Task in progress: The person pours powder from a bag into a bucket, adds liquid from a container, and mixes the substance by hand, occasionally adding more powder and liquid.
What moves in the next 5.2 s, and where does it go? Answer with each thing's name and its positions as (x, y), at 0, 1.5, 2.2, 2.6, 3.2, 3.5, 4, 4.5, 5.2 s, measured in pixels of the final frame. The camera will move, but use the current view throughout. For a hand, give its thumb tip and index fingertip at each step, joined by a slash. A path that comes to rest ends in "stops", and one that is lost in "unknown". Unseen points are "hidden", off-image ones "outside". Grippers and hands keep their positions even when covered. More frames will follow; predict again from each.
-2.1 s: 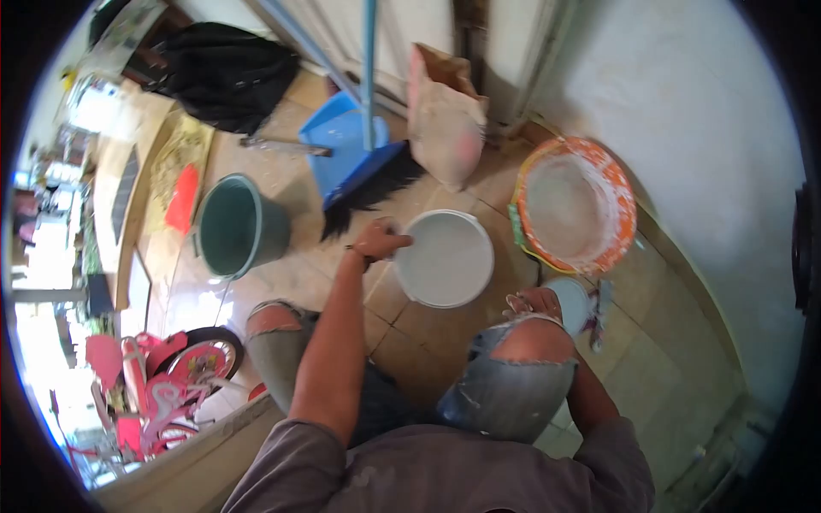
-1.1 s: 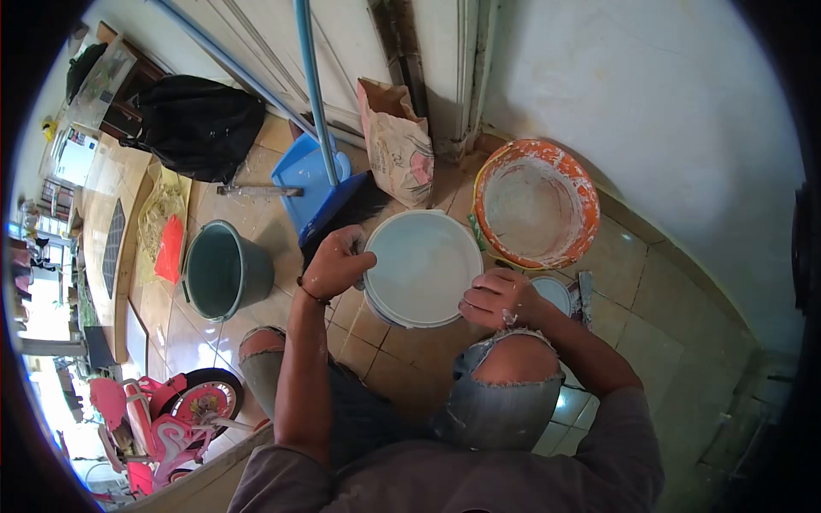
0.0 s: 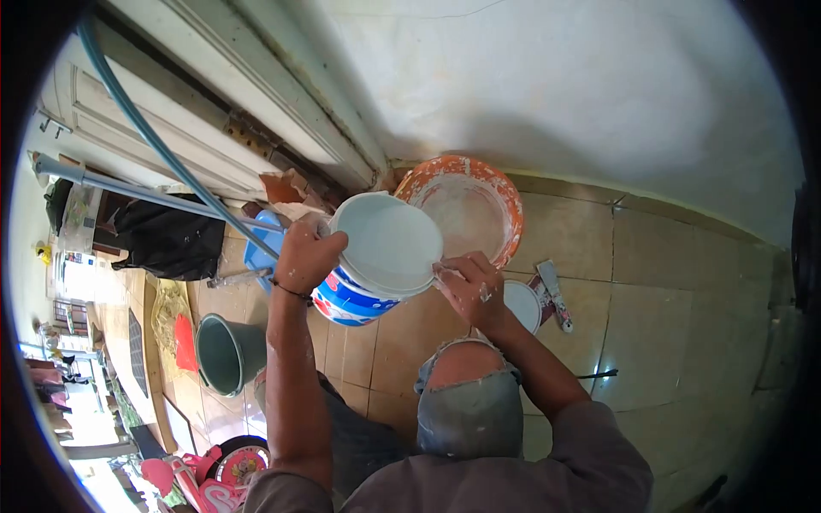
white paint tub with blue label: (378, 259) (359, 240) (335, 261) (319, 286) (338, 296) (325, 309) stops
left hand: (338, 237)/(326, 242) (316, 231)/(310, 234) (295, 250)/(293, 252) (292, 279)/(290, 281) (319, 297)/(310, 300) (305, 318)/(298, 320) (301, 322)/(300, 322) (301, 321)/(298, 324) (355, 298)/(355, 289)
right hand: (442, 282)/(442, 271) (447, 223)/(435, 220) (474, 240)/(474, 229) (476, 251)/(488, 241) (470, 255)/(485, 242) (421, 254)/(417, 243) (361, 299)/(365, 294) (335, 258)/(336, 249) (493, 227)/(497, 206)

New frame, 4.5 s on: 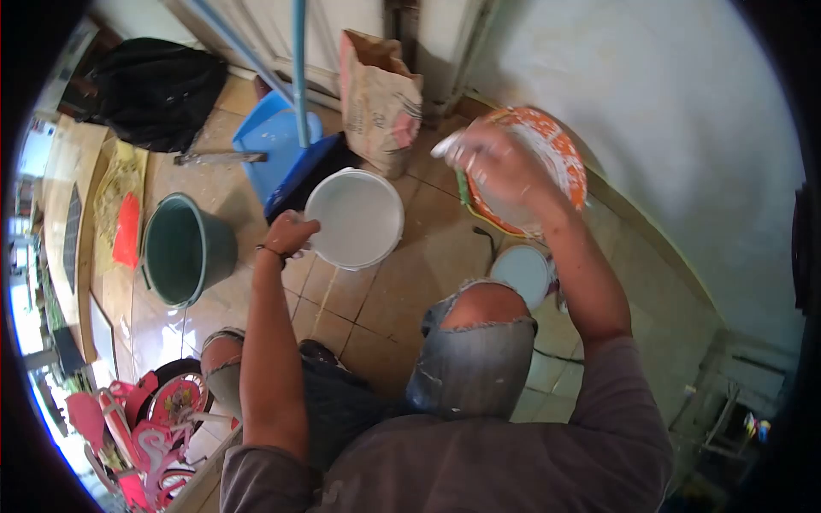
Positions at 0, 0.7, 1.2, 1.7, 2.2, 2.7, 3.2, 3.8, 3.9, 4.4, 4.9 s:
white paint tub with blue label: (354, 219) (356, 215) (356, 215) (356, 215) (356, 215) (356, 215) (343, 215) (269, 220) (230, 202) (218, 138) (244, 144)
round white lid: (522, 273) (522, 273) (520, 275) (352, 172) (349, 212) (348, 215) (342, 213) (264, 217) (224, 200) (211, 134) (236, 142)
left hand: (320, 225)/(309, 229) (449, 213)/(448, 203) (498, 277)/(487, 265) (359, 210)/(340, 195) (388, 252)/(347, 203) (305, 202)/(300, 207) (300, 201)/(300, 213) (214, 218)/(217, 233) (184, 202)/(189, 218) (185, 150)/(192, 166) (213, 157)/(218, 172)
right hand: (458, 157)/(451, 149) (580, 196)/(586, 180) (540, 287)/(551, 275) (458, 271)/(450, 257) (422, 204)/(424, 181) (351, 162)/(360, 150) (352, 162)/(363, 149) (286, 158)/(313, 156) (246, 139)/(273, 136) (213, 90)/(246, 81) (229, 106)/(264, 86)

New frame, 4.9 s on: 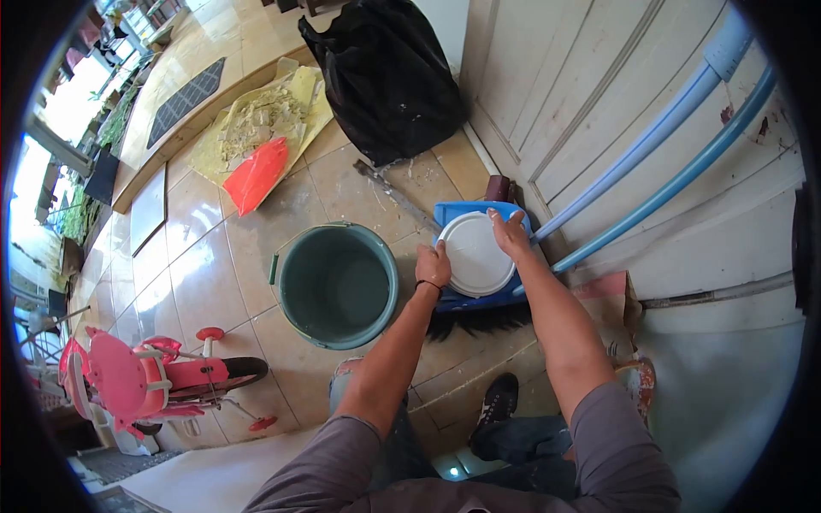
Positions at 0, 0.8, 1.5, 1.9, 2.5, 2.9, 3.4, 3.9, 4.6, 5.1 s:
orange mixing bucket: (636, 389) (636, 389) (619, 407) (609, 423) (606, 436) (601, 432) stops
plaster-covered putty knife: (587, 460) (587, 460) (589, 465) (638, 451) (588, 436) (601, 414) (598, 410) (603, 407) (601, 412) (594, 424)
left hand: (442, 242)/(430, 252) (535, 303)/(526, 287) (586, 394)/(586, 390) (593, 400)/(586, 387) (602, 406)/(603, 391) (599, 400)/(599, 384) (598, 400)/(599, 384) (599, 400)/(598, 384) stops
right hand: (490, 212)/(520, 214) (655, 479)/(674, 466) (569, 476)/(578, 474) (626, 464)/(635, 453) (580, 437)/(582, 433) (592, 418)/(594, 412) (594, 414)/(596, 407) (601, 417)/(601, 409) (592, 420)/(596, 410) (585, 431)/(587, 423)

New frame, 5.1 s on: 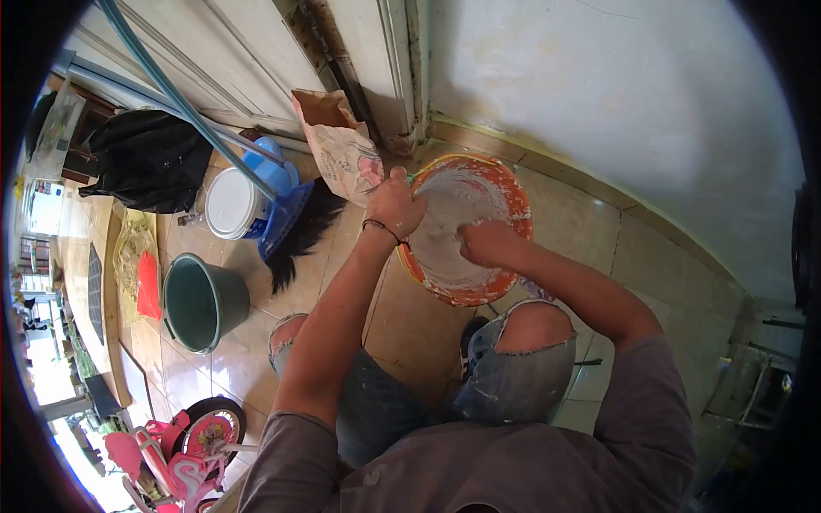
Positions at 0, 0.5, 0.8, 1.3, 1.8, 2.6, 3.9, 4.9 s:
plaster-covered putty knife: (455, 233) (476, 236) (455, 256) (448, 255) (465, 242) (484, 260) (456, 223) (460, 243)
left hand: (419, 196)/(401, 184) (417, 196)/(399, 186) (413, 198)/(394, 186) (399, 208)/(380, 198) (405, 207)/(384, 195) (417, 207)/(399, 197) (412, 217)/(394, 208) (412, 214)/(394, 206)
right hand: (467, 248)/(470, 238) (482, 245)/(486, 240) (460, 256)/(472, 265) (467, 262)/(466, 256) (484, 249)/(484, 245) (490, 264)/(498, 262) (476, 241)/(470, 229) (475, 253)/(471, 241)

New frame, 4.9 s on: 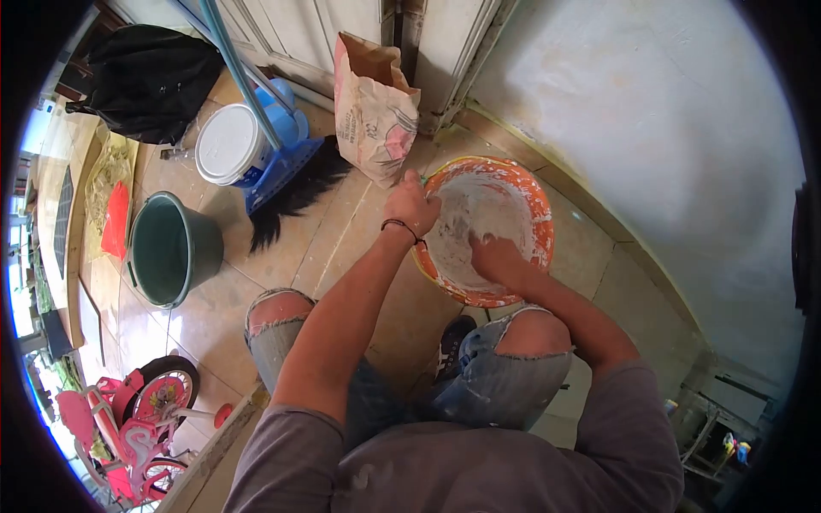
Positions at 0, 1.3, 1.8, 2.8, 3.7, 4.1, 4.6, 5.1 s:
plaster-covered putty knife: (470, 239) (481, 251) (480, 228) (505, 258) (486, 214) (486, 232) (494, 246) (467, 246)
right hand: (483, 252)/(480, 238) (506, 259)/(500, 253) (498, 246)/(488, 234) (516, 265)/(509, 256) (506, 227)/(503, 223) (502, 235)/(499, 233) (509, 254)/(508, 249) (486, 250)/(493, 255)

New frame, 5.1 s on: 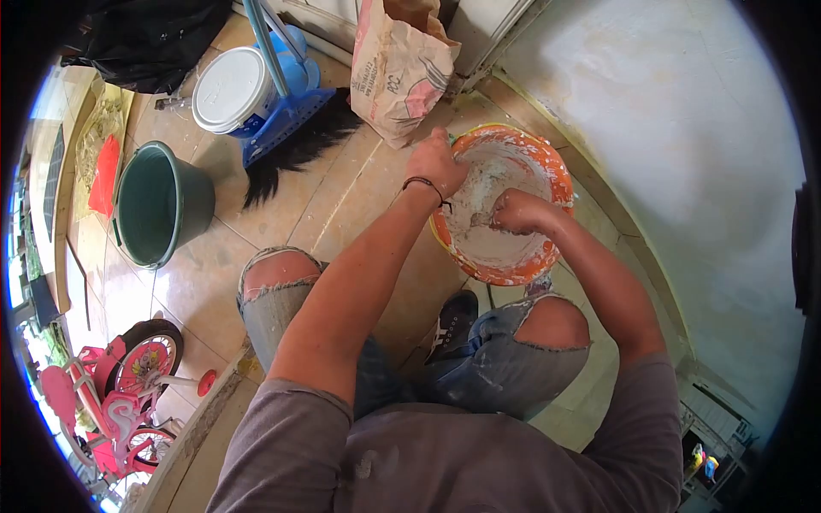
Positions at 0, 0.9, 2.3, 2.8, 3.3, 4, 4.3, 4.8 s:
orange mixing bucket: (502, 204) (507, 211) (505, 218) (497, 233) (500, 257) (495, 262) stops
plaster-covered putty knife: (482, 219) (494, 217) (502, 220) (508, 233) (480, 283) (466, 288) (472, 247) (482, 266)
left hand: (460, 162)/(441, 146) (465, 166)/(444, 149) (473, 163)/(462, 144) (476, 170)/(470, 150) (474, 190)/(466, 170) (470, 200)/(463, 178) stops
right hand: (503, 225)/(508, 231) (521, 228)/(504, 216) (518, 230)/(507, 216) (513, 246)/(513, 240) (482, 296)/(484, 300) (479, 301)/(478, 291) (487, 259)/(485, 250) (495, 273)/(487, 258)

